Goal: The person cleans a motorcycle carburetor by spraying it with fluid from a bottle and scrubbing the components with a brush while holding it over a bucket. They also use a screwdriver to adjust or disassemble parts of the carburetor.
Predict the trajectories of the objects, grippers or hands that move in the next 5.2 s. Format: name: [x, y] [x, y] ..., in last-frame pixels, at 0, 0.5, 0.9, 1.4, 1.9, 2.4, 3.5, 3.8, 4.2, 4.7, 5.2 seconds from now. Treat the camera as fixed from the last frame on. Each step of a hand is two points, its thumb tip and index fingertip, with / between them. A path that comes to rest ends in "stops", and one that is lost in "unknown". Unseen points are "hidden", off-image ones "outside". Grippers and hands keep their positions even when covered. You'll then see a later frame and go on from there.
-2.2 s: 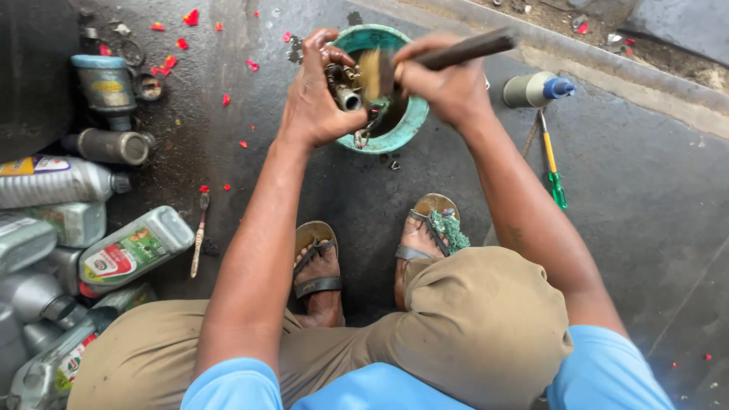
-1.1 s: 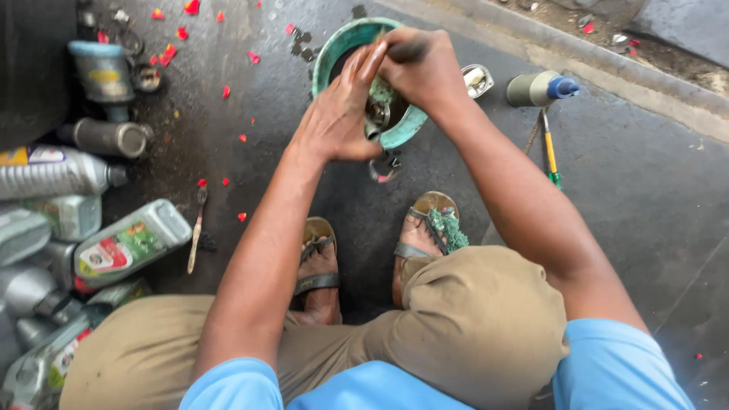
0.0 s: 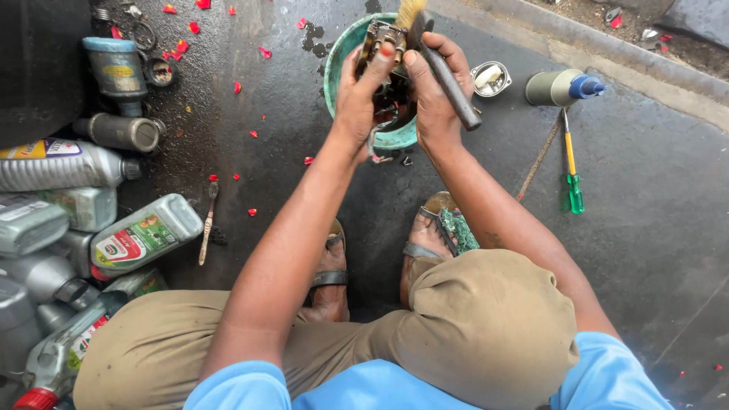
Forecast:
metal carburetor with wires: [386, 63] [338, 56] [371, 79] [359, 95] [356, 93] [360, 82] [356, 80] [360, 80] [352, 81] [307, 36] [332, 54]
dark-handled paintbrush: [436, 65] [372, 113] [439, 87] [445, 99] [429, 115] [433, 91] [457, 101] [455, 53] [432, 73] [432, 95] [436, 80]
left hand: [381, 50]/[383, 42] [327, 29]/[329, 24] [371, 54]/[361, 51] [360, 67]/[346, 71] [353, 72]/[346, 66] [353, 69]/[349, 55] [362, 106]/[339, 12] [363, 112]/[350, 21] [360, 109]/[345, 24] [325, 43]/outside [314, 40]/[330, 36]
right hand: [411, 59]/[425, 38] [365, 113]/[361, 98] [414, 92]/[412, 80] [412, 105]/[408, 97] [411, 112]/[406, 103] [406, 96]/[407, 87] [419, 102]/[415, 79] [415, 62]/[414, 37] [406, 85]/[404, 62] [407, 99]/[407, 81] [401, 83]/[401, 63]

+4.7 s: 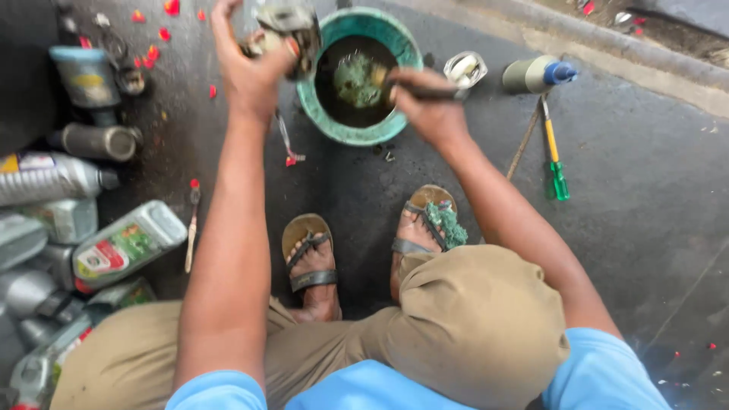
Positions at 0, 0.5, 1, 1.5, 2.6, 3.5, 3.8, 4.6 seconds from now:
metal carburetor with wires: [282, 32] [310, 50] [318, 68] [329, 76] [317, 70] [313, 72] [318, 34] [318, 58]
dark-handled paintbrush: [417, 88] [419, 72] [407, 59] [410, 77] [393, 78] [382, 98] [398, 93] [393, 102]
left hand: [301, 39]/outside [291, 37]/[309, 32] [321, 77]/[294, 49] [327, 81]/[316, 57] [316, 60]/[302, 37] [311, 71]/[308, 57] [315, 44]/[308, 33] [305, 59]/[312, 48]
right hand: [392, 93]/[390, 75] [383, 76]/[383, 57] [376, 56]/[377, 40] [381, 82]/[375, 57] [373, 80]/[367, 58] [355, 97]/[349, 76] [376, 97]/[369, 86] [368, 90]/[365, 83]

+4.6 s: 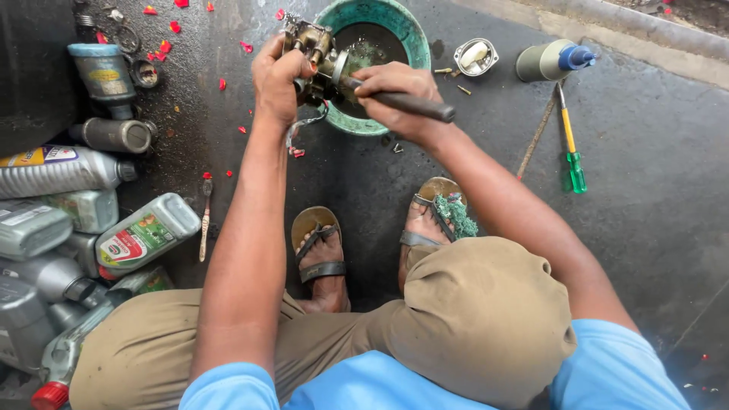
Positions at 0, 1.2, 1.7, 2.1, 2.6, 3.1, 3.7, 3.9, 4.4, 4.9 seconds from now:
metal carburetor with wires: [317, 57] [309, 49] [306, 49] [324, 51] [308, 46] [347, 59] [328, 63] [337, 75] [336, 65] [320, 75]
dark-handled paintbrush: [393, 99] [387, 72] [398, 77] [389, 103] [425, 83] [426, 79] [362, 126] [377, 110] [399, 88] [393, 74]
left hand: [304, 59]/[311, 48] [301, 49]/[307, 34] [279, 27]/[289, 31] [306, 33]/[315, 31] [279, 20]/[294, 20] [351, 68]/[331, 27] [298, 56]/[322, 49] [302, 55]/[331, 50] [304, 48]/[330, 58] [294, 60]/[310, 60]
right hand: [367, 88]/[364, 81] [358, 76]/[357, 63] [372, 85]/[369, 72] [370, 92]/[367, 80] [399, 86]/[399, 73] [397, 74]/[400, 62] [354, 127]/[350, 117] [362, 109]/[362, 96] [367, 78]/[367, 67] [362, 70]/[361, 65]

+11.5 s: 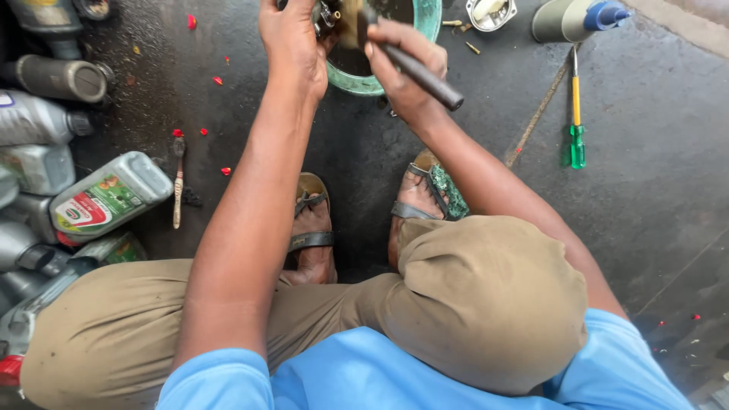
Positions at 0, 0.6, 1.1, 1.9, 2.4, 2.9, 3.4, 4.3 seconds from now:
metal carburetor with wires: [325, 15] [343, 18] [318, 13] [323, 6] outside outside [333, 6] [347, 30]
dark-handled paintbrush: [399, 57] [414, 45] [443, 32] [476, 7] [421, 10] [407, 32] outside [438, 32]
left hand: outside outside/[329, 3] outside [350, 1]/outside outside outside outside outside/[333, 5]
right hand: [373, 43]/[375, 28] [393, 43]/[382, 34] [403, 31]/[418, 15] outside [396, 1]/outside [388, 42]/[386, 22] outside [403, 25]/[402, 13]

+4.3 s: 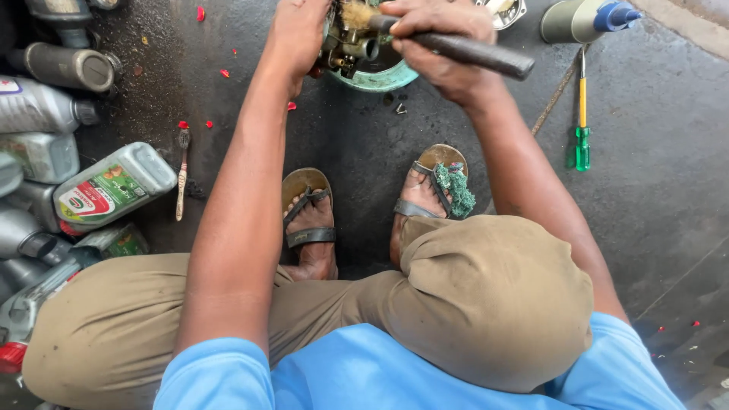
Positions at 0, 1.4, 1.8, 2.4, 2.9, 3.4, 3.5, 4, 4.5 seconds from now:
metal carburetor with wires: [347, 40] [326, 30] [325, 28] [321, 27] [325, 15] [322, 13] [321, 12] [313, 24] [316, 23]
dark-handled paintbrush: [435, 41] [437, 42] [405, 49] [425, 52] [435, 59] [413, 77] [407, 53] [419, 57] [451, 44]
left hand: outside/[334, 16] outside/[311, 12] [272, 4]/[304, 16] outside/[284, 15] outside unknown
right hand: [401, 35]/[400, 23] [423, 39]/[419, 29] [383, 51]/[379, 40] [404, 50]/[402, 37] [423, 51]/[426, 37] [401, 69]/[403, 59] [394, 53]/[395, 41] [406, 39]/[405, 25] [416, 32]/[415, 23]

